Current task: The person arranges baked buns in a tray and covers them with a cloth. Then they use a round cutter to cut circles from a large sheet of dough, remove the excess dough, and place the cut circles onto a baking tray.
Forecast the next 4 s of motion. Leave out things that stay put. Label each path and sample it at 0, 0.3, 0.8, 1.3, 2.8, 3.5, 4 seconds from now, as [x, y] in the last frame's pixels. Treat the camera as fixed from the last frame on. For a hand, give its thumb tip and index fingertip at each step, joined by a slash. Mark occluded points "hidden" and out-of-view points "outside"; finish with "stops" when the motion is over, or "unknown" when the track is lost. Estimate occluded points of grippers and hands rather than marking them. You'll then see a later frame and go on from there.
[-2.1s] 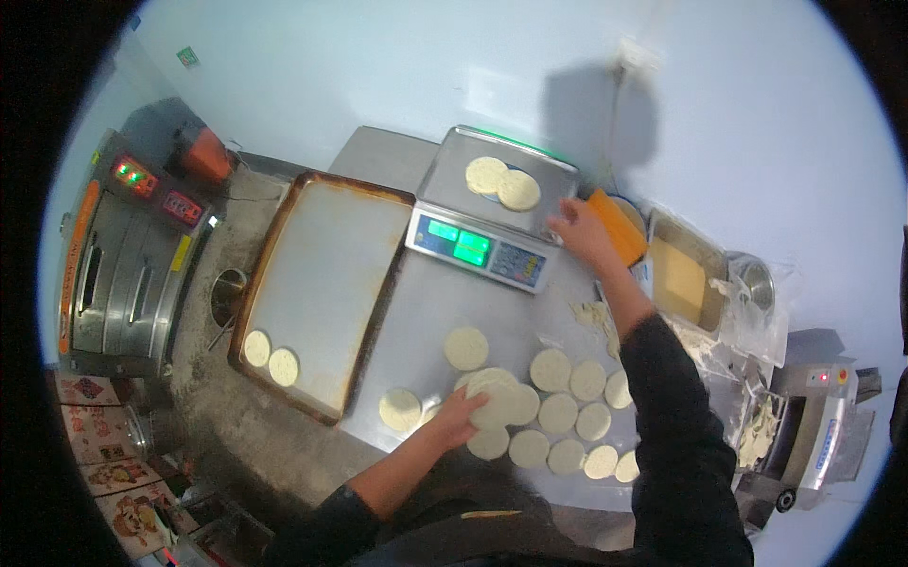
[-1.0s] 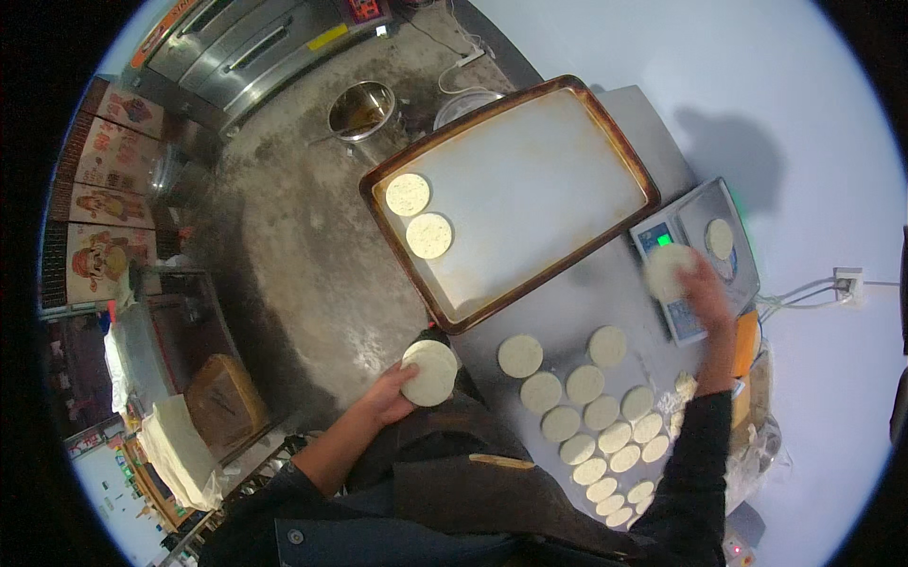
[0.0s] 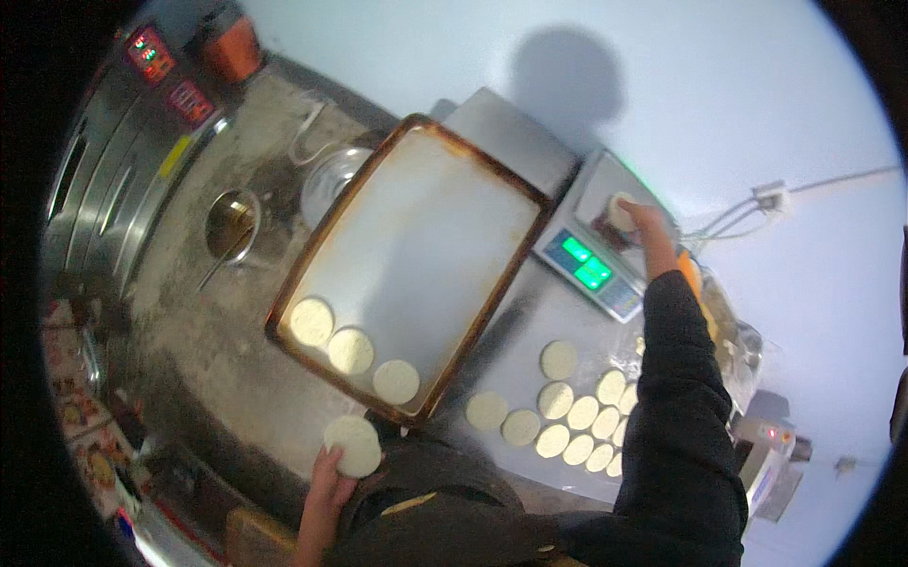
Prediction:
round dough disc: [621, 211] [630, 209] [361, 278] [339, 275] stops
round dough disc: [352, 447] [369, 432] [360, 427] [387, 355] [637, 228] stops
round dough disc: [365, 433] [364, 428] [362, 420] [386, 333] [634, 234] stops
left hand: [339, 444]/[344, 427] [353, 430]/[357, 416] [346, 425]/[354, 407] [361, 336]/[385, 326] [463, 415]/[469, 413] [485, 394]/[485, 385] [530, 354]/[535, 346]
right hand: [616, 204]/[629, 211] [633, 201]/[634, 201] [365, 267]/[363, 254] [404, 324]/[407, 303] [544, 351]/[560, 339] [546, 356]/[552, 346] [635, 243]/[638, 239]

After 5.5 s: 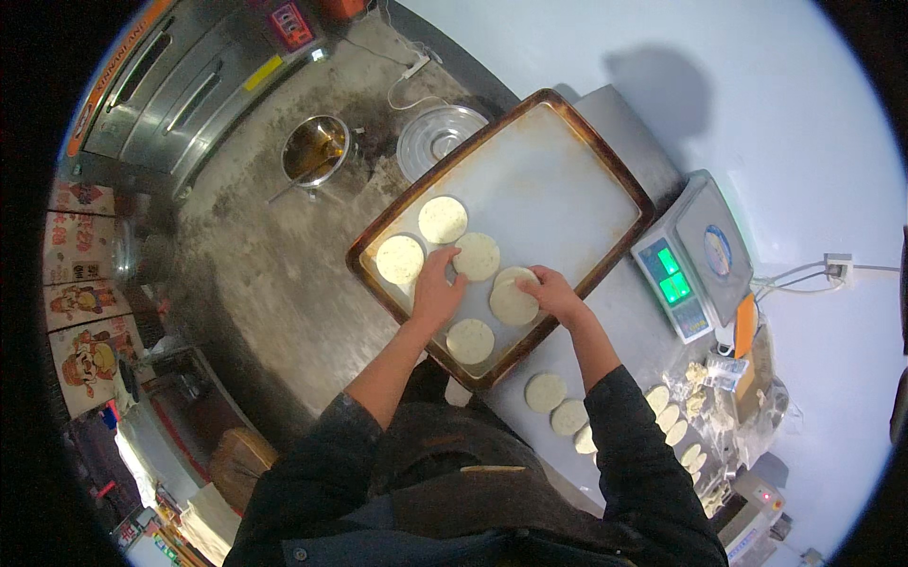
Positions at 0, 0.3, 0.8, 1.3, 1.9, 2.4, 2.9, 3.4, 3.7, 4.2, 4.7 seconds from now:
round dough disc: [516, 292] [514, 276] [510, 203] [479, 181] stops
round dough disc: [546, 393] [546, 393] [546, 393] [546, 393] [532, 386] [530, 386] [528, 310] [516, 224] [523, 220] stops
round dough disc: [601, 398] [601, 398] [601, 398] [601, 398] [599, 396] [600, 400] [593, 310] [560, 261] stops
round dough disc: [657, 401] [657, 401] [657, 401] [657, 401] [657, 401] [657, 401] [657, 401] [657, 401] [655, 396] [644, 403] [675, 390]
left hand: [461, 277]/[456, 251] [459, 277]/[453, 253] [517, 315]/[512, 284] [518, 343]/[520, 317] [533, 393]/[541, 365] [532, 385]/[529, 371] [520, 302]/[524, 285] [510, 213]/[512, 195] [549, 350]/[556, 331] [552, 416]/[555, 389] [553, 414]/[555, 398]
right hand: [516, 281]/[517, 279] [530, 274]/[530, 272] [530, 185]/[520, 184] [548, 223]/[557, 206] [596, 398]/[608, 374] [597, 398]/[604, 387] [596, 304]/[591, 295] [584, 291]/[590, 274] [645, 394]/[659, 381] [642, 405]/[649, 393] [677, 384]/[661, 370]

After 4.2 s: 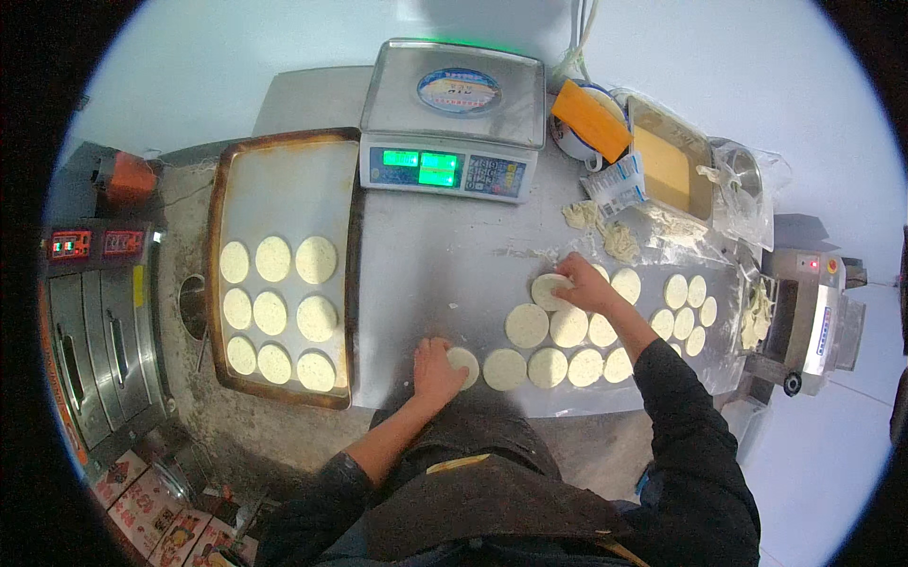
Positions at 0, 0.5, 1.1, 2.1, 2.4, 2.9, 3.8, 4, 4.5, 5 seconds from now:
round dough disc: [550, 291] [534, 269] [471, 94] stops
round dough disc: [458, 367] [463, 368] [422, 158] [409, 104] stops
round dough disc: [596, 279] [596, 279] [596, 279] [580, 284] [510, 283] [470, 276] [322, 206] [326, 204] [321, 207] [339, 211]
round dough disc: [526, 325] [526, 325] [526, 325] [526, 325] [526, 325] [526, 325] [526, 328] [529, 330] [341, 182] [345, 165]
left hand: [462, 371]/[445, 346] [460, 370]/[451, 355] [418, 153]/[416, 141] [501, 279]/[499, 271] [479, 245]/[537, 247] [451, 239]/[490, 243] [320, 201]/[316, 191] [321, 200]/[315, 186] [296, 250]/[287, 232] [337, 219]/[326, 194]
right hand: [555, 292]/[556, 273] [542, 256]/[518, 253] [496, 99]/[506, 81] [589, 290]/[593, 275] [513, 307]/[539, 265] [494, 290]/[490, 260] [527, 332]/[534, 302] [526, 331]/[534, 314] [349, 174]/[351, 167] [346, 156]/[355, 145]

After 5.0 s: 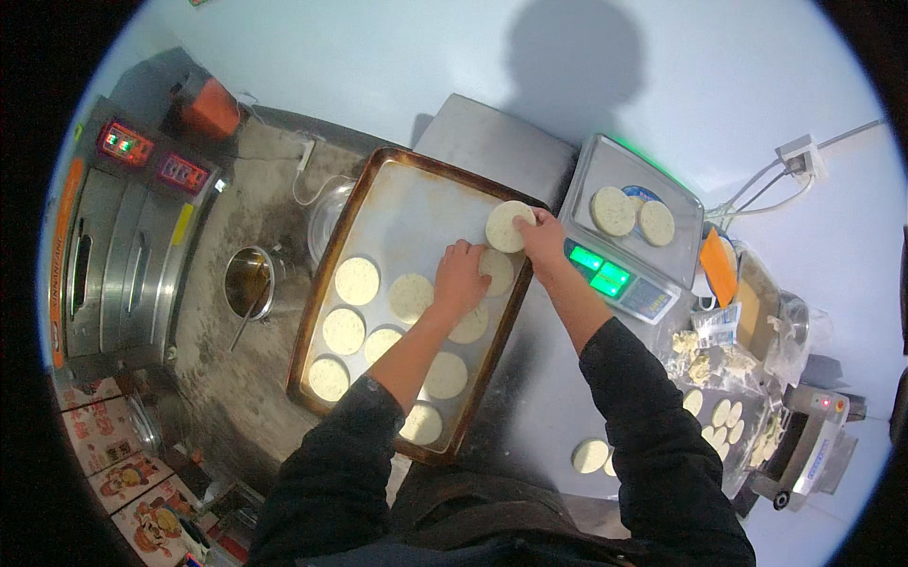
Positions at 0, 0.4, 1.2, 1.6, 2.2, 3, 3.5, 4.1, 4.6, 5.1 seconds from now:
round dough disc: [657, 223] [657, 223] [657, 223] [657, 223] [647, 218] [549, 268] [441, 243] hidden hidden hidden
round dough disc: [613, 211] [613, 211] [613, 211] [613, 211] [624, 211] [469, 203] [384, 226] hidden hidden hidden
round dough disc: [691, 404] [691, 404] [691, 404] [691, 404] [691, 404] [691, 404] [691, 404] [691, 404] [671, 394] [667, 414]
left hand: [485, 277]/[481, 247] [484, 299]/[478, 261] [472, 339]/[464, 305] [470, 331]/[459, 300] [613, 212]/[606, 174] [466, 196]/[466, 181] [382, 217]/[376, 201] [478, 310]/[475, 293] [624, 404]/[627, 383] [646, 360]/[675, 378]
right hand: [513, 218]/[521, 209] [506, 222]/[517, 205] [493, 284]/[493, 257] [512, 248]/[513, 226] [645, 220]/[661, 214] [563, 257]/[547, 249] [451, 240]/[462, 225] [688, 404]/[701, 405] [667, 389]/[672, 388] [629, 447]/[649, 423]

